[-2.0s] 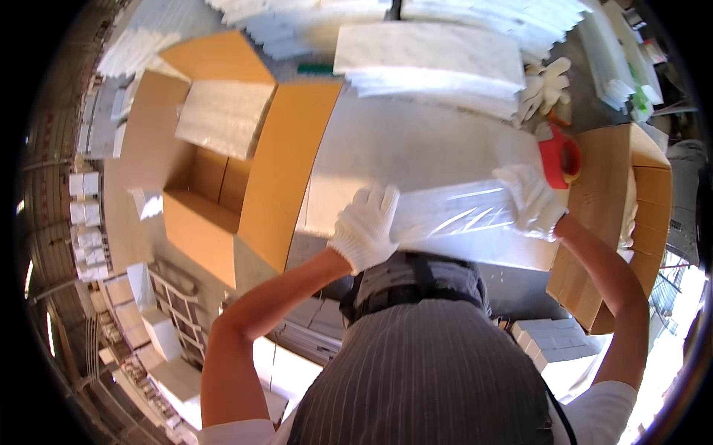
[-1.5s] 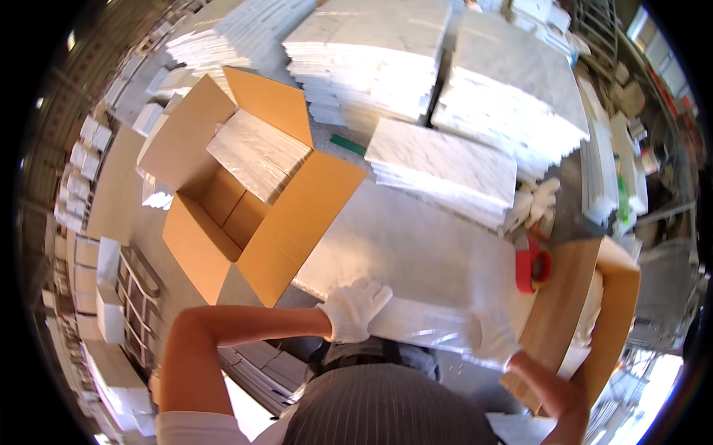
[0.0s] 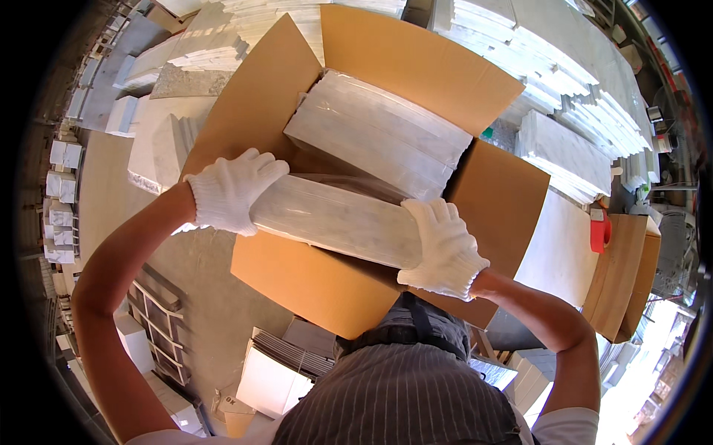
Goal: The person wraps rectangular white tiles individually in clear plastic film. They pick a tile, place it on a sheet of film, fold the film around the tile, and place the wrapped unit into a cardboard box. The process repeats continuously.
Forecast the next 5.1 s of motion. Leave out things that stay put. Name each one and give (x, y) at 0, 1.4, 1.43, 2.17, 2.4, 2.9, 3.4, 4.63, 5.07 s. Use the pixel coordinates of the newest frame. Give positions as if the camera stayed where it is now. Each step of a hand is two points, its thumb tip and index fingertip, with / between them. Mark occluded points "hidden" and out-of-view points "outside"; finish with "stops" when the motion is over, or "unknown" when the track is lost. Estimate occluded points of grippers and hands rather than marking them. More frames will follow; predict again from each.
plastic-wrapped bundle of white tiles: (336, 220) (336, 200) (334, 201) (344, 209) (357, 200) stops
left hand: (247, 227)/(276, 175) (287, 179)/(304, 155) (287, 180)/(303, 156) (285, 186)/(303, 158) (294, 180)/(311, 143) (299, 174)/(316, 133) (401, 224)/(396, 207) (561, 321)/(559, 310) (558, 323)/(556, 312)
right hand: (407, 272)/(409, 205) (339, 223)/(344, 172) (328, 217)/(331, 167) (396, 221)/(407, 191) (420, 215)/(434, 183) (384, 270)/(384, 242) (499, 289)/(508, 261) (622, 280)/(633, 272) (623, 270)/(624, 265)

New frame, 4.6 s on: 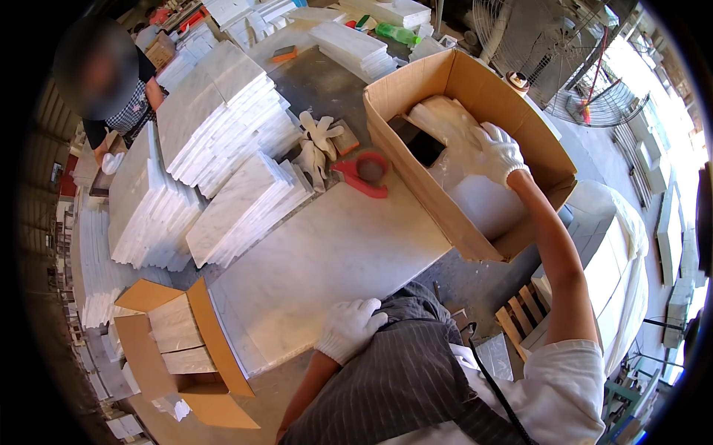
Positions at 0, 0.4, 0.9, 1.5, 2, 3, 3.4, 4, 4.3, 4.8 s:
clear plastic film sheet: hidden hidden (468, 134) (313, 217) (266, 268) (317, 287) (329, 271) (342, 287) (314, 310) (341, 239)
left hand: (386, 318)/(379, 306) (390, 319)/(383, 307) (394, 319)/(386, 307) (357, 279)/(362, 264) (246, 279)/(256, 276) (281, 270)/(284, 272) (256, 293)/(262, 298) (251, 309)/(256, 310) (306, 287)/(310, 288) (258, 280)/(264, 282)
right hand: (474, 156)/(478, 129) (466, 145)/(462, 138) (498, 93)/(498, 88) (445, 62)/(425, 62) (348, 225)/(353, 228) (357, 272)/(343, 259) (402, 239)/(393, 215) (417, 228)/(414, 194) (340, 290)/(323, 268) (503, 129)/(497, 116)

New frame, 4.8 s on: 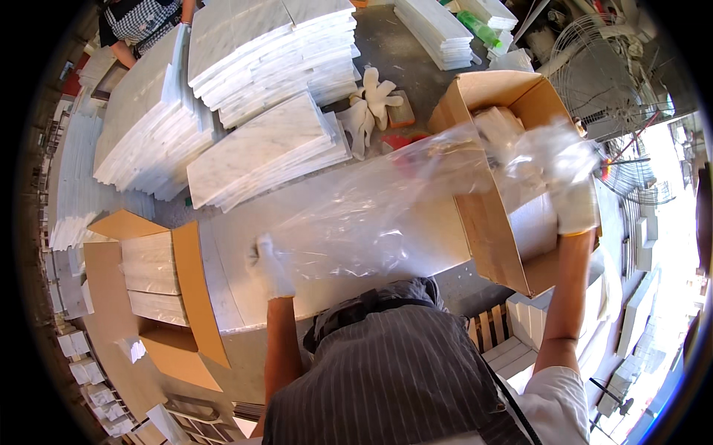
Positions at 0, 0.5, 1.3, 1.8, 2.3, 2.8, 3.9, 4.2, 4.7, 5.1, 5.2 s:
clear plastic film sheet: (362, 217) (367, 230) (353, 236) (319, 232) (289, 262) (290, 263) (314, 258) (330, 252) (340, 254) (332, 243) (329, 242)
clear plastic film sheet: (540, 161) (537, 168) (535, 166) (517, 162) stops
left hand: (258, 237)/(264, 240) (272, 251)/(277, 252) (277, 250)/(277, 248) (260, 235)/(257, 230) (374, 290)/(371, 286) (373, 307)/(377, 299) (336, 193)/(334, 189) (347, 221)/(344, 203) (369, 248)/(374, 226) (375, 264)/(381, 241) (365, 263)/(366, 243)
right hand: (558, 172)/(556, 157) (539, 171)/(533, 177) (551, 150)/(546, 142) (452, 105)/(435, 72) (370, 256)/(366, 239) (354, 271)/(354, 278) (370, 283)/(366, 287) (396, 286)/(388, 297) (409, 307)/(411, 310) (381, 288)/(383, 275) (369, 266)/(370, 246)

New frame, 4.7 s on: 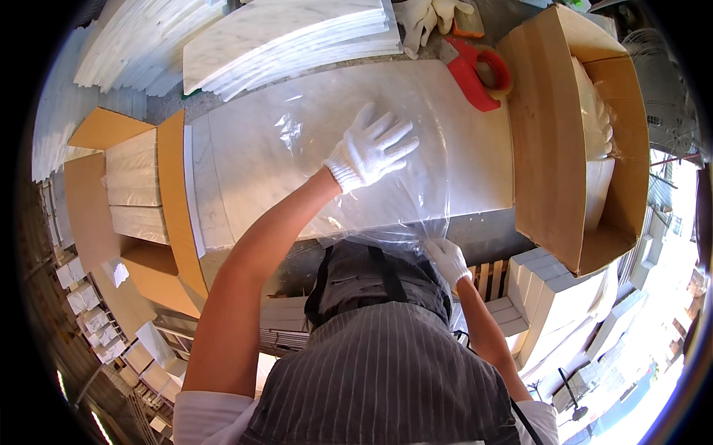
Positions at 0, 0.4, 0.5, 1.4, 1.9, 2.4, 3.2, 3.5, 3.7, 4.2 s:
clear plastic film sheet: (362, 167) (357, 152) (354, 150) (349, 160) (343, 151) (345, 146) stops
small stack of white marble tiles: hidden hidden hidden hidden hidden hidden (118, 9) (118, 9) (118, 9) outside
left hand: (401, 165)/(413, 140) (406, 186)/(419, 159) (394, 183)/(400, 158) (300, 238)/(292, 233) (333, 217)/(327, 198) (385, 166)/(388, 139) (330, 114)/(318, 90) (297, 20)/outside (177, 13)/outside (122, 47)/outside
right hand: (428, 243)/(428, 247) (410, 217)/(417, 201) (400, 186)/(406, 162) (409, 185)/(413, 163) (411, 174)/(418, 149) (416, 140)/(424, 115) (403, 126)/(404, 100) (404, 124)/(407, 100) (401, 125)/(402, 102) (407, 131)/(410, 108)

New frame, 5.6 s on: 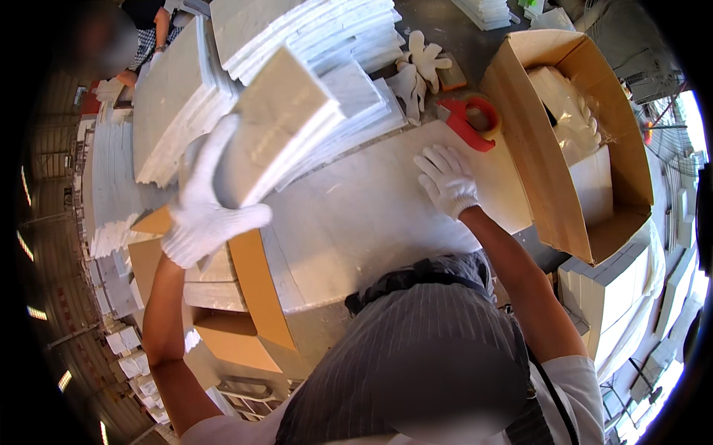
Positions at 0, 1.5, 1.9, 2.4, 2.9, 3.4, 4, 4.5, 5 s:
clear plastic film sheet: (384, 206) (384, 206) (384, 206) (375, 195) (382, 181) (363, 207) (398, 243) (397, 245) (402, 252)
small stack of white marble tiles: (262, 133) (412, 252) (404, 248) (398, 245) (399, 231) (392, 240) stops
left hand: (256, 210)/(236, 118) (425, 273)/(431, 227) (427, 267)/(430, 224) (427, 260)/(431, 216) (420, 246)/(428, 204) (423, 250)/(415, 200) (367, 251)/(336, 209) (345, 271)/(340, 267) (379, 230)/(365, 211)
right hand: (425, 179)/(422, 158) (433, 171)/(426, 144) (414, 170)/(403, 130) (408, 154)/(416, 151) (401, 129)/(409, 125) (412, 152)/(414, 149) (450, 257)/(450, 258) (455, 258)/(443, 255) (459, 261)/(448, 260)

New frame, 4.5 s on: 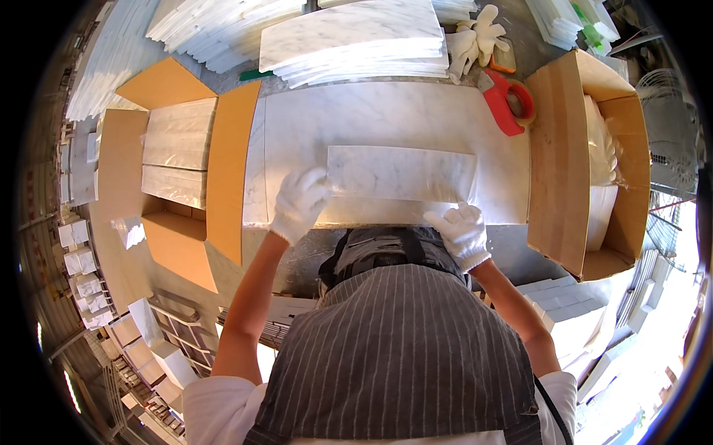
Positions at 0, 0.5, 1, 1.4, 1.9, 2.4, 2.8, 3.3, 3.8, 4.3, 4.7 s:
clear plastic film sheet: (396, 187) (403, 193) (405, 193) (395, 185) (409, 181) stops
white marble tile: (350, 27) (350, 27) (350, 27) (350, 27) (350, 27) (350, 27) (352, 32) (345, 22) (401, 163) (401, 177) (401, 177)
left hand: (325, 200)/(322, 194) (382, 165)/(373, 142) (389, 199)/(391, 180) (428, 227)/(441, 206) (392, 197)/(396, 172) (390, 127)/(385, 76) (353, 66)/(365, 16) (349, 38)/(345, 21) (399, 157)/(407, 133) (403, 151)/(419, 122) (353, 65)/(361, 12)
right hand: (443, 226)/(433, 218) (447, 230)/(438, 223) (444, 229)/(439, 225) (427, 216)/(425, 202) (446, 189)/(451, 170) (443, 190)/(447, 172) (445, 193)/(450, 176) (445, 192)/(449, 174) (468, 198)/(477, 188) (473, 207)/(476, 198) (474, 207)/(477, 197)

